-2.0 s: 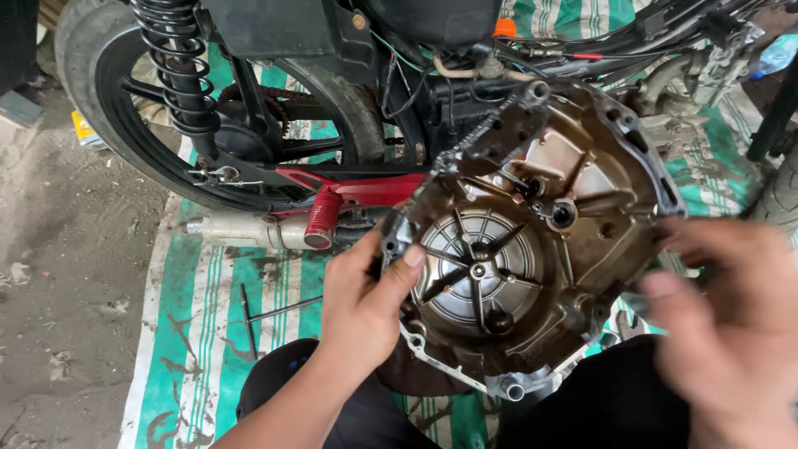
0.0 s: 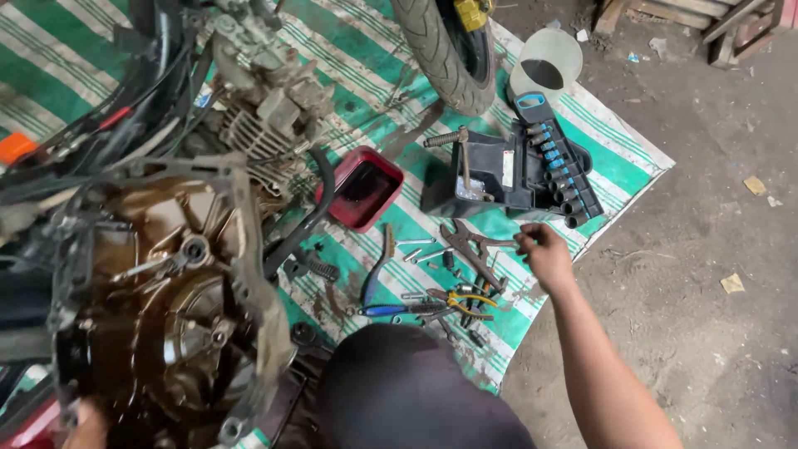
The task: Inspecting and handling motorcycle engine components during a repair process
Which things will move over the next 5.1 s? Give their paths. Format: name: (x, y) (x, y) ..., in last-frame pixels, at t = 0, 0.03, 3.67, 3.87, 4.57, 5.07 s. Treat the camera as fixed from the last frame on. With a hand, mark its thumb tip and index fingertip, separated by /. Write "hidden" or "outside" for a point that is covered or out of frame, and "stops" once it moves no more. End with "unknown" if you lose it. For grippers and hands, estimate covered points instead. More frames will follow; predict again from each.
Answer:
engine clutch cover: (168, 306) (167, 308) (53, 442) (66, 406) (72, 418) outside
steel clutch release shaft: hidden hidden hidden hidden (308, 360) outside
rusty lever arm with spring: (464, 156) (464, 156) (535, 137) (536, 154) stops
left hand: (98, 404)/(99, 373) (98, 401)/(100, 369) outside outside outside outside
right hand: (517, 236)/(521, 229) (517, 228)/(519, 222) (510, 183)/(509, 180) (541, 175)/(533, 171) (370, 396)/(328, 345) outside

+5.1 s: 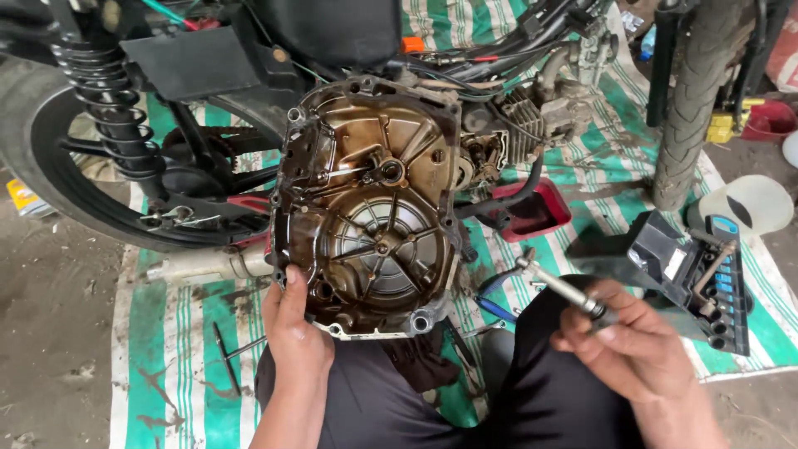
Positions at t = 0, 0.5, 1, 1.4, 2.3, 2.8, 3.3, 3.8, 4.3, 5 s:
engine clutch cover: (368, 208) (378, 198) (378, 197) (402, 201) (455, 211) (455, 212) (459, 216) stops
steel clutch release shaft: (564, 289) (500, 314) (499, 304) (501, 305) (474, 275) (472, 274) (477, 277) (478, 275) (483, 274) (483, 270)
left hand: (293, 270)/(302, 279) (297, 259)/(293, 271) (300, 257)/(296, 269) (316, 264)/(305, 275) (364, 260)/(369, 282) (367, 261)/(373, 279) (370, 260)/(356, 293) (369, 260)/(370, 283) (375, 262)/(359, 295) (376, 262)/(384, 276)
right hand: (602, 335)/(584, 302) (534, 346)/(523, 327) (530, 331)/(520, 311) (530, 327)/(521, 308) (520, 316)/(513, 297) (509, 314)/(499, 292) (510, 310)/(510, 282) (515, 304)/(518, 289) (505, 313)/(506, 301) (496, 320)/(495, 313)

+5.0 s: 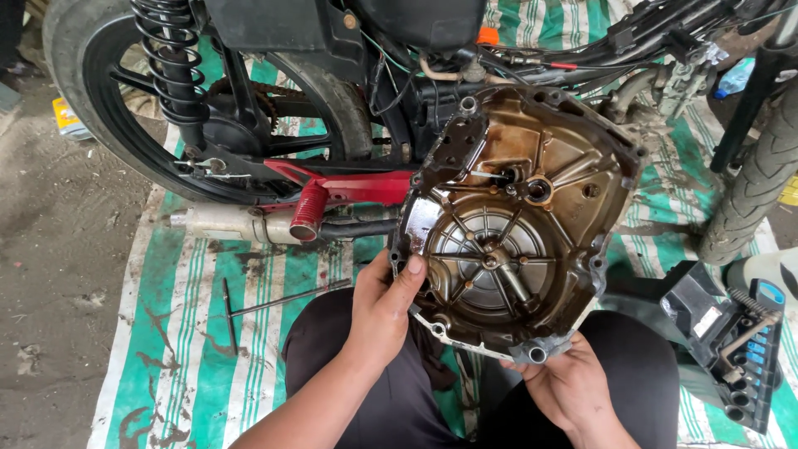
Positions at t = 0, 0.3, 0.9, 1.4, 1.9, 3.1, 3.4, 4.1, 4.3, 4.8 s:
engine clutch cover: (517, 224) (521, 224) (522, 226) (526, 259) (539, 314) (518, 350) (513, 353) stops
steel clutch release shaft: (519, 288) (520, 288) (517, 288) (541, 316) (571, 357) (560, 396) (557, 400) stops
left hand: (420, 261)/(422, 276) (423, 263)/(433, 261) (425, 264)/(412, 284) (446, 310)/(451, 313) (478, 377)/(477, 347) (511, 382)/(531, 360) (525, 389)/(553, 359) (525, 385)/(559, 366) (520, 390)/(559, 367) (517, 383)/(553, 363)
right hand: (522, 342)/(523, 335) (530, 346)/(520, 329) (530, 347)/(522, 347) (573, 373)/(561, 363) (603, 443)/(589, 426) outside/(606, 409) outside/(598, 414) outside/(597, 421) outside/(595, 422) outside/(594, 420)

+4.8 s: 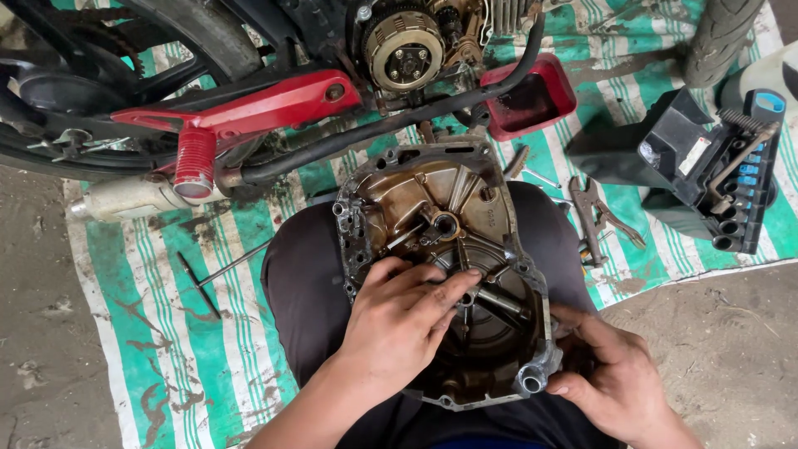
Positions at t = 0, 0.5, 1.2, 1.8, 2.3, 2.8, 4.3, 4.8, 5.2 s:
engine clutch cover: (444, 272) (449, 274) (454, 268) (458, 263) (452, 265) (455, 267) (453, 272) stops
left hand: (448, 302)/(474, 276) (450, 329)/(444, 286) (453, 298)/(451, 265) (454, 298)/(469, 258) (461, 298)/(479, 267) (466, 298)/(485, 266) (462, 304)/(478, 274) (465, 312)/(486, 273) (463, 309)/(486, 273)
right hand: (553, 385)/(550, 310) (555, 385)/(554, 313) (562, 376)/(561, 308) (567, 361)/(560, 307) (561, 367)/(554, 303) (556, 384)/(565, 304) (555, 345)/(559, 318) (573, 341)/(582, 319) (564, 350)/(568, 331)

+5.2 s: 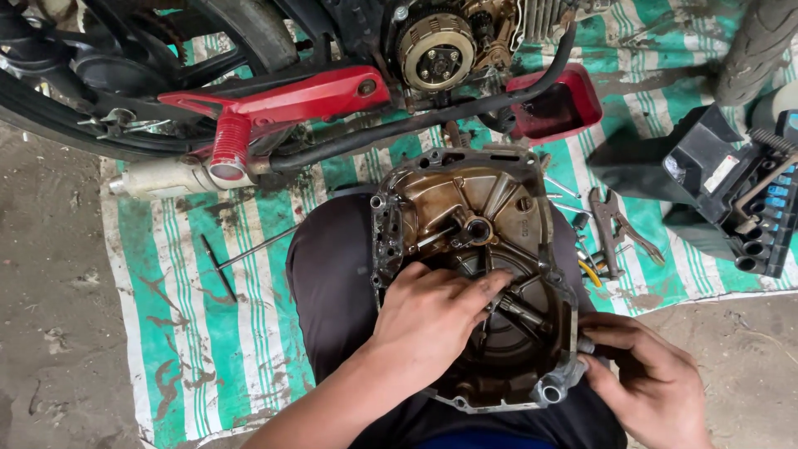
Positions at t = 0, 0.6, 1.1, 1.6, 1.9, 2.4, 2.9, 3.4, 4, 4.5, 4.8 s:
left hand: (480, 310)/(506, 276) (476, 305)/(487, 266) (482, 319)/(487, 267) (486, 305)/(490, 259) (490, 307)/(492, 258) (486, 305)/(494, 259) (486, 312)/(494, 257) (485, 307)/(496, 259) (487, 303)/(497, 258) (487, 307)/(497, 258) (484, 305)/(496, 265)
right hand: (579, 359)/(584, 340) (576, 376)/(583, 351) (587, 374)/(583, 353) (596, 374)/(593, 349) (601, 366)/(592, 345) (597, 379)/(600, 348) (593, 362)/(594, 346) (591, 357)/(589, 338) (574, 408)/(588, 349) (584, 401)/(592, 348) (573, 417)/(581, 354)

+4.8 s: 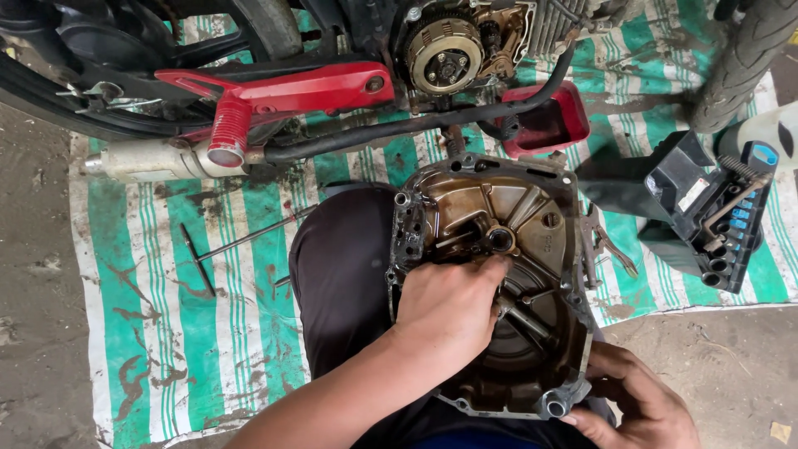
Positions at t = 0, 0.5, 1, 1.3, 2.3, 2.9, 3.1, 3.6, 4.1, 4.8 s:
left hand: (488, 306)/(501, 268) (472, 300)/(501, 266) (482, 304)/(503, 263) (480, 304)/(503, 266) (476, 313)/(501, 269) (480, 313)/(502, 272) (480, 313)/(503, 272) (487, 313)/(502, 272) stops
right hand: (569, 418)/(577, 358) (570, 417)/(582, 355) (571, 418)/(583, 357) (584, 404)/(583, 356) (604, 343)/(603, 374) (603, 338)/(597, 363) (603, 340)/(594, 356) (603, 348)/(598, 347) (602, 350)/(598, 338) (605, 348)/(600, 335)

